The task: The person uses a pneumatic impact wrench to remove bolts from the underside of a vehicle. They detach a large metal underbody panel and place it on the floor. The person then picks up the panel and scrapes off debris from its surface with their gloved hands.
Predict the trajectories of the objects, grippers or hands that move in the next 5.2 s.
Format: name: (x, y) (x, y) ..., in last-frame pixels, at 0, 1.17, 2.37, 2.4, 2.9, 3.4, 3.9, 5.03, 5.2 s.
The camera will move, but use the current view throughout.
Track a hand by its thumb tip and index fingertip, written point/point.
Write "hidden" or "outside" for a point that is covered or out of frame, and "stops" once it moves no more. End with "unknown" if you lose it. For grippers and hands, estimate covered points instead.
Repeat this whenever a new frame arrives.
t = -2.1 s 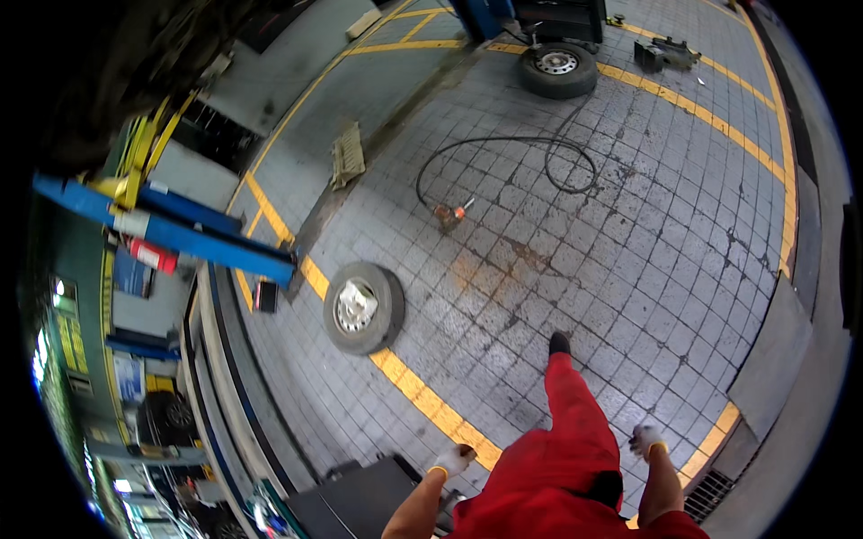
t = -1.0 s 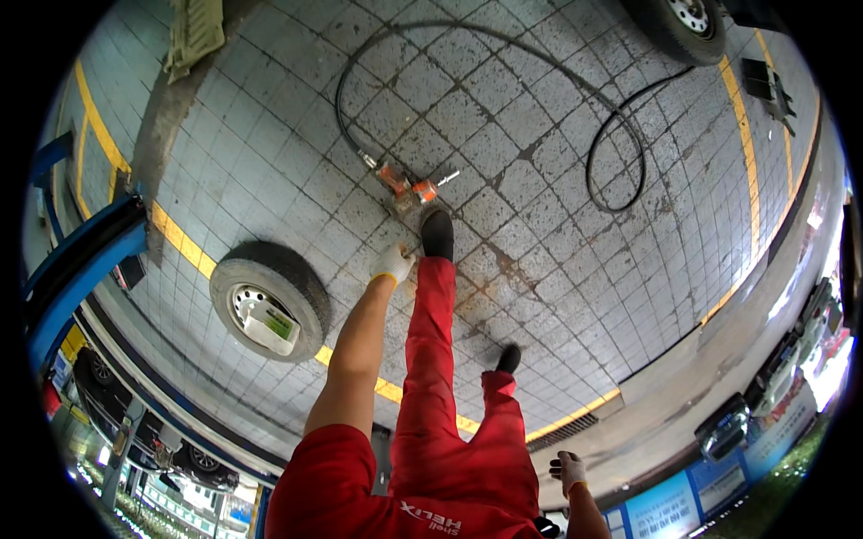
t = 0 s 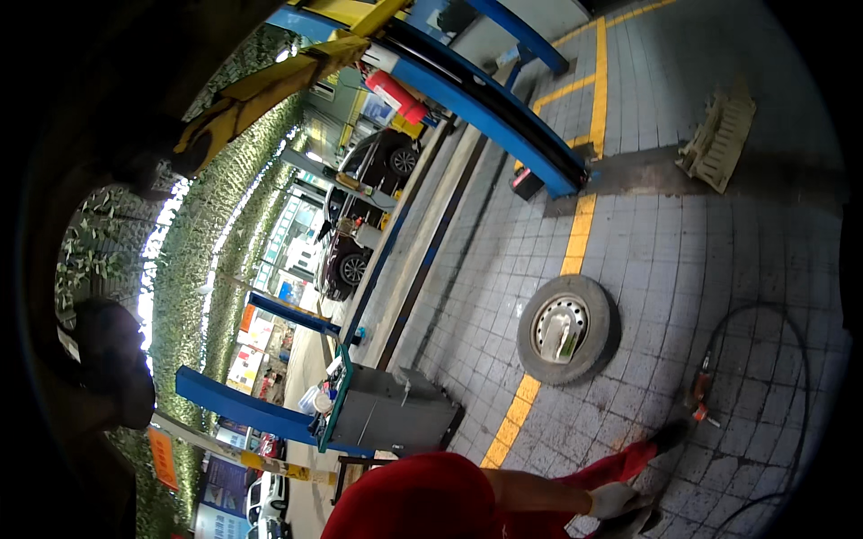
orange pneumatic impact wrench with air hose: (699, 406) (700, 400) outside outside outside (148, 322) (132, 159) (147, 147) (156, 140)
left hand: (648, 498)/(630, 507) (688, 411)/(707, 393) outside outside outside (59, 183)/(74, 177) (68, 123)/(95, 91) (84, 103)/(97, 98) (93, 96)/(114, 77)
right hand: (659, 480)/(650, 480) outside outside outside outside (150, 258)/(136, 221) (136, 87)/(130, 80) (170, 86)/(163, 74) (169, 91)/(156, 75)

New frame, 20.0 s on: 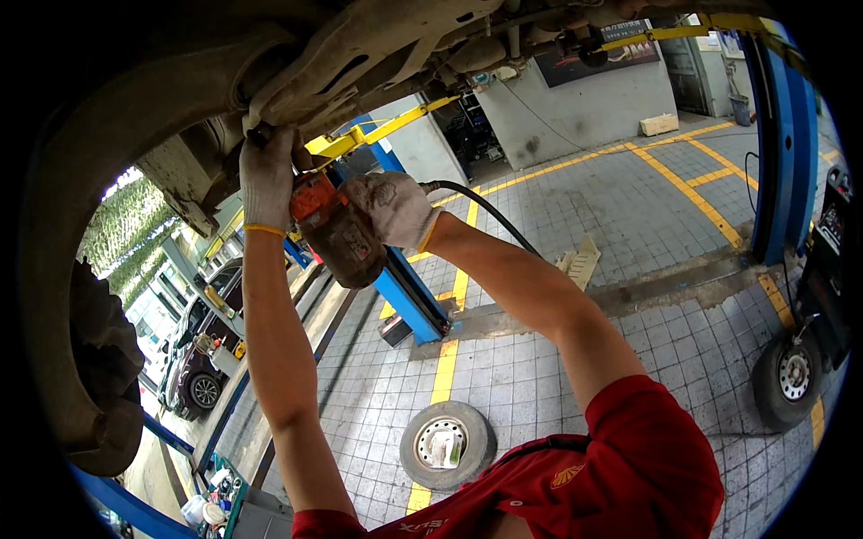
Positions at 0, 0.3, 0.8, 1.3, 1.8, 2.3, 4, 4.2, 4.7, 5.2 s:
orange pneumatic impact wrench with air hose: (336, 232) (336, 230) (337, 230) (334, 232) (339, 230) (334, 232) (583, 401) (607, 400) (631, 378) (593, 329)
rusty bolt with washer: hidden hidden hidden hidden hidden hidden (594, 324) (586, 330) (644, 277) (646, 250)
left hand: (288, 124)/(289, 126) (288, 124)/(289, 131) (286, 123)/(293, 138) (290, 122)/(289, 130) (293, 119)/(297, 132) (291, 120)/(294, 128) (593, 308)/(600, 311) (584, 336)/(586, 330) (637, 285)/(648, 271) (642, 250)/(650, 251)
right hand: (353, 208)/(345, 196) (352, 209)/(344, 197) (351, 210)/(345, 197) (353, 207)/(346, 199) (350, 207)/(341, 195) (347, 208)/(340, 197) (601, 402)/(605, 385) (616, 400)/(627, 386) (631, 372)/(645, 374) (600, 324)/(610, 337)

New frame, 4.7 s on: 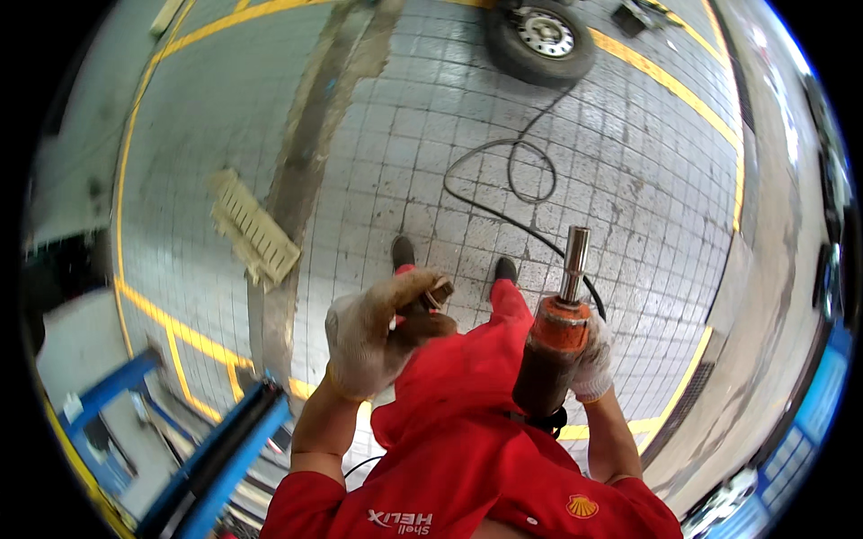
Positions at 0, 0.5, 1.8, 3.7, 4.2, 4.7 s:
orange pneumatic impact wrench with air hose: (553, 350) (447, 381) (362, 394) hidden hidden hidden
rusty bolt with washer: (436, 294) (379, 260) (400, 365) hidden hidden hidden
left hand: (448, 325)/(429, 278) (384, 287)/(377, 241) (379, 389)/(425, 339) unknown
right hand: (539, 341)/(551, 320) (440, 365)/(460, 346) (360, 381)/(386, 378) (436, 452)/(447, 448) (456, 464)/(463, 460) (458, 458)/(464, 453)

